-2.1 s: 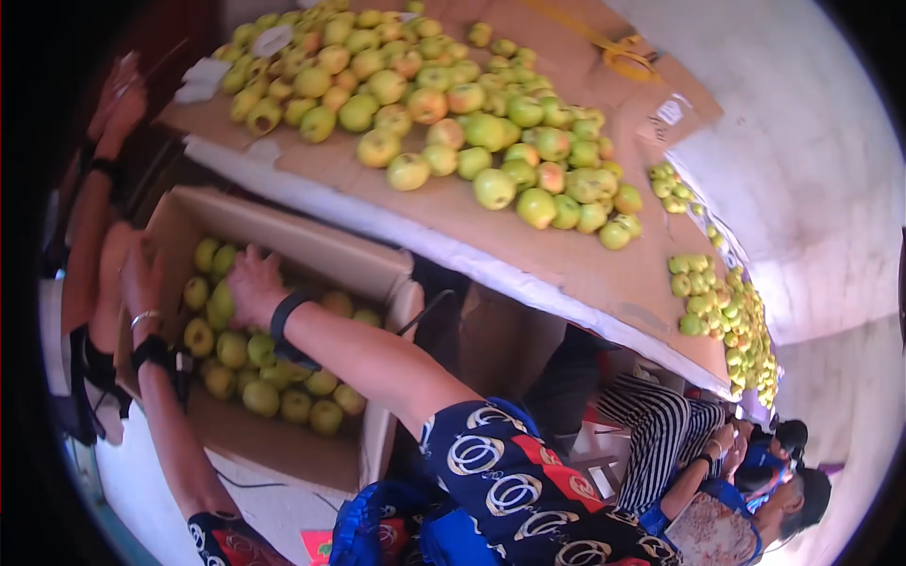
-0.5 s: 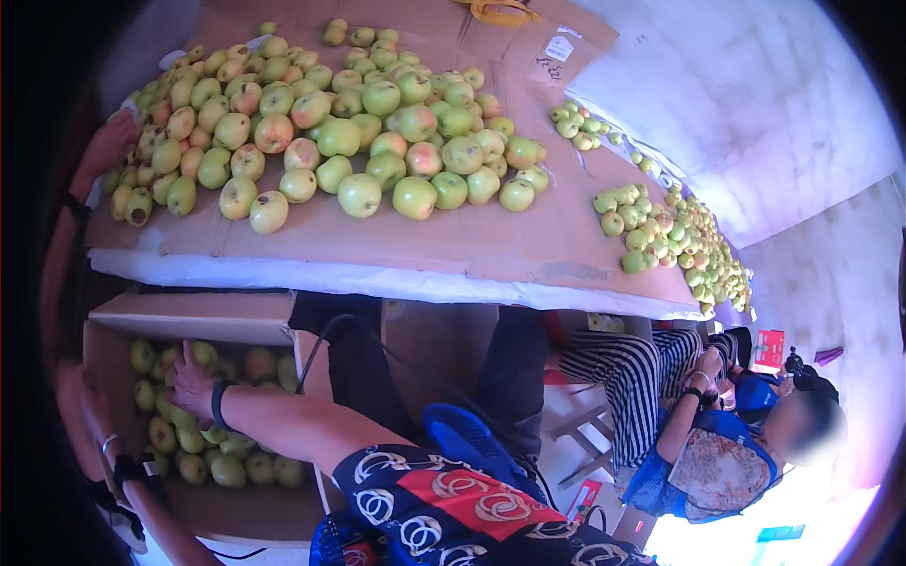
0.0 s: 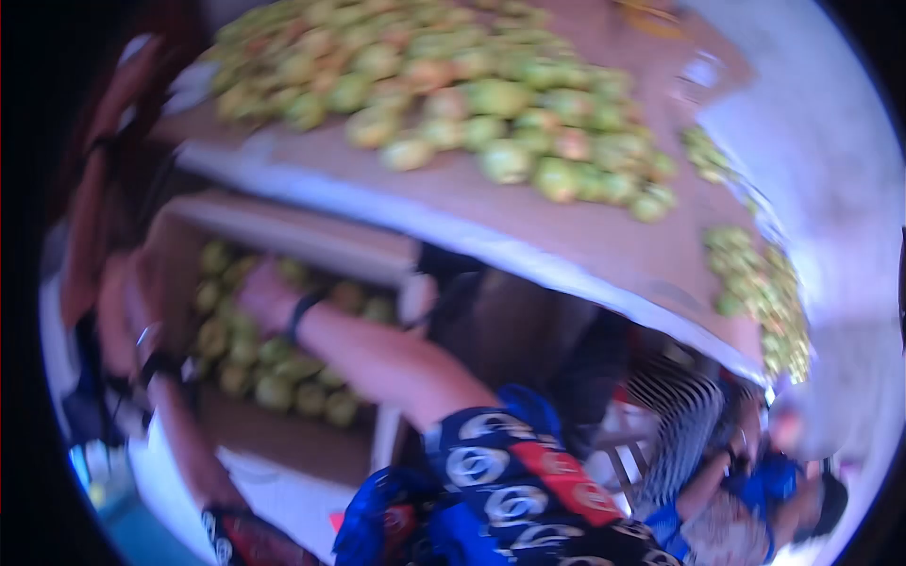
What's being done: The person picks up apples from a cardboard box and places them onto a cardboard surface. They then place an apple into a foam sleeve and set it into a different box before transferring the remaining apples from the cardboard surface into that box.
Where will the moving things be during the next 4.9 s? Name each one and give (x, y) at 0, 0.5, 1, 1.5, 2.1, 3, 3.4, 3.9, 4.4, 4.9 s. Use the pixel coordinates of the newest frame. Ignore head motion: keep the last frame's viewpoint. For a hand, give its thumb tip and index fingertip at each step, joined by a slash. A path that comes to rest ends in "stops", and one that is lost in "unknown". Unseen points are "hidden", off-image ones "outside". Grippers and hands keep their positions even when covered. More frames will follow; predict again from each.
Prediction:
yellow-green apple: hidden (252, 315) (249, 309) (192, 274) (653, 257) (658, 246) stops
red-blushed green apple: hidden (305, 355) (305, 355) (305, 355) (305, 355) (305, 355) (305, 355) (304, 352) (231, 302) (615, 227)
yellow-green apple: hidden hidden hidden hidden (278, 310) (278, 310) (278, 310) (276, 307) (241, 241) (642, 232)
left hand: (153, 266)/(143, 249) (157, 263)/(146, 257) (168, 265)/(159, 251) (162, 264)/(154, 251) (166, 273)/(158, 254) (171, 266)/(162, 251) (172, 267)/(162, 247) (172, 263)/(165, 247) (168, 267)/(160, 249) (167, 270)/(159, 250)
right hand: (266, 336)/(255, 299) (267, 325)/(246, 292) (257, 323)/(256, 318) (212, 360)/(188, 240) (682, 232)/(669, 240) (687, 231)/(696, 229) (307, 403)/(256, 376) (318, 360)/(288, 335) (266, 355)/(241, 270) (606, 246)/(640, 223)

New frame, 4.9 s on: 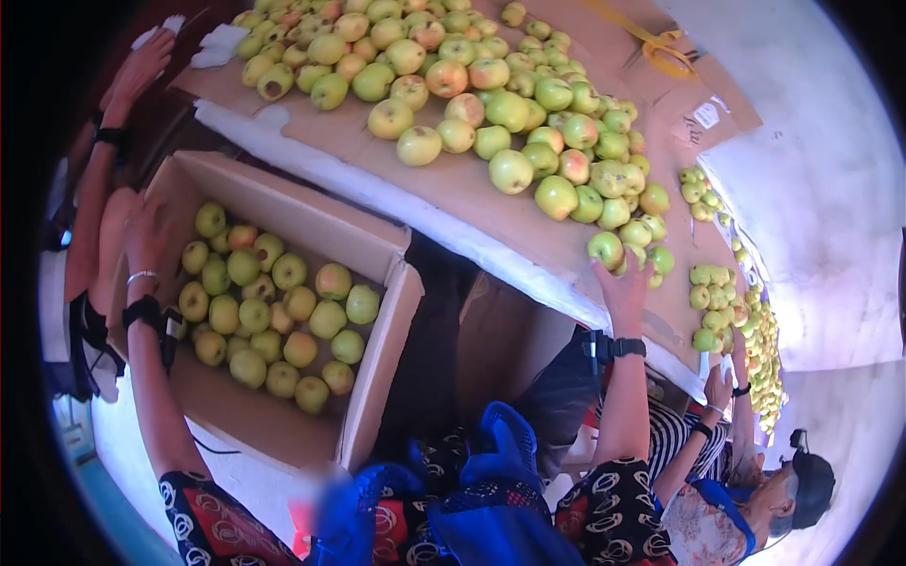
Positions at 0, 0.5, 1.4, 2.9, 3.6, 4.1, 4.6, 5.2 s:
bright green apple: (255, 314) (255, 314) (237, 318) (525, 62) hidden hidden hidden hidden
large yellow-green apple: (224, 313) (224, 313) (224, 313) (224, 313) (224, 313) (223, 311) (175, 272) hidden
green apple: (243, 266) (243, 266) (243, 266) (243, 266) (235, 263) hidden hidden (668, 231)
right hand: (595, 267)/(631, 249) (575, 236)/(604, 200) (256, 334)/(229, 300) (578, 52)/(545, 51) (227, 316)/(216, 273) (229, 326)/(235, 290) (174, 285)/(207, 268) (666, 237)/(675, 253)

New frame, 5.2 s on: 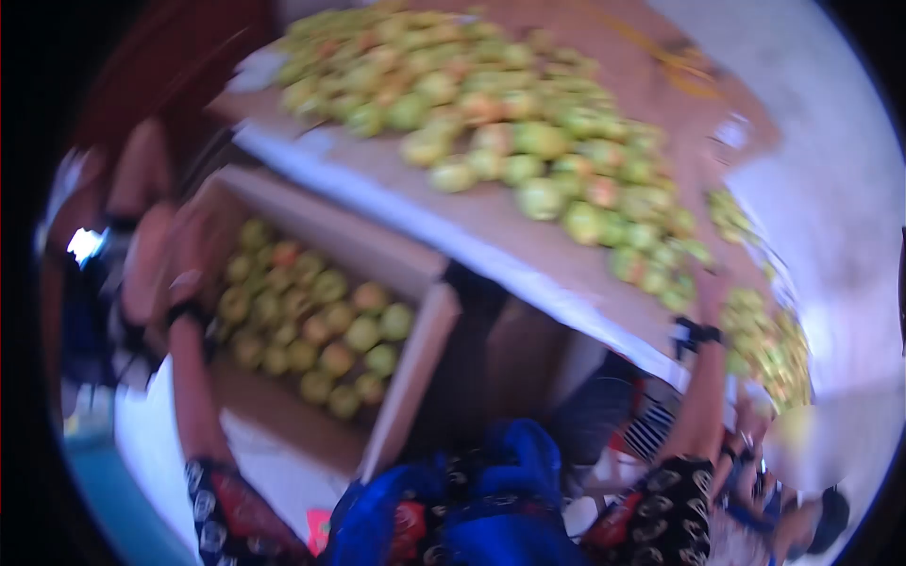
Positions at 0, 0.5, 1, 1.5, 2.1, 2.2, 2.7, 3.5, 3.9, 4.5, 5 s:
red and yellow apple: (369, 299) (369, 299) hidden hidden hidden hidden (478, 145) hidden hidden hidden hidden
yellow apple: (338, 317) (338, 317) (333, 317) (328, 318) (354, 339) (356, 339) (447, 162) hidden hidden hidden hidden
right hand: (692, 262)/(702, 277) (663, 214)/(682, 197) (305, 330)/(319, 304) (334, 339)/(349, 309) (332, 351)/(358, 336) (336, 348)/(356, 328) (447, 191)/(459, 140) (414, 218)/(419, 181) (306, 359)/(304, 347) (348, 353)/(367, 338) (330, 330)/(359, 326)

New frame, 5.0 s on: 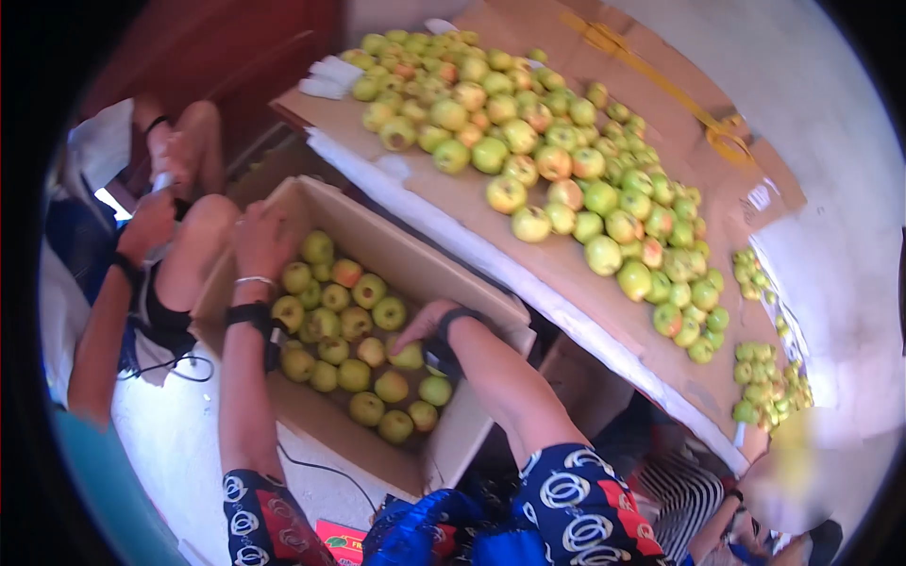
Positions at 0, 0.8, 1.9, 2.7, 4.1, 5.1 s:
pale green apple: (406, 352) (429, 309) hidden hidden hidden hidden
green apple with dark stem: (389, 313) (389, 313) (389, 313) hidden (371, 305) (383, 337)
right hand: (393, 354)/(416, 352) (489, 318)/(429, 308) (676, 202)/(680, 189) (372, 303)/(357, 272) (370, 317)/(364, 288) (380, 345)/(353, 317)

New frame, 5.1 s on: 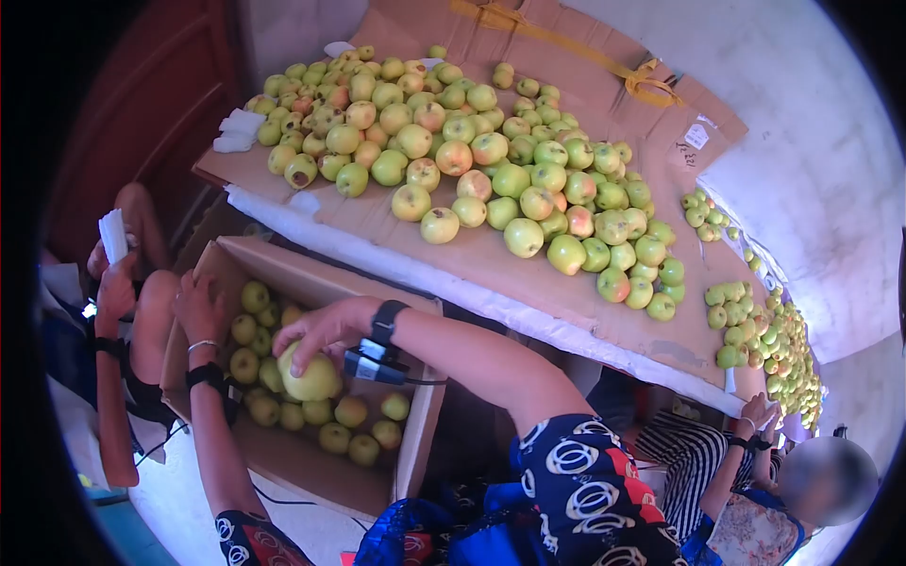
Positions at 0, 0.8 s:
green apple with dark stem: (310, 372) (637, 184)
right hand: (299, 382)/(284, 359) (637, 195)/(640, 161)

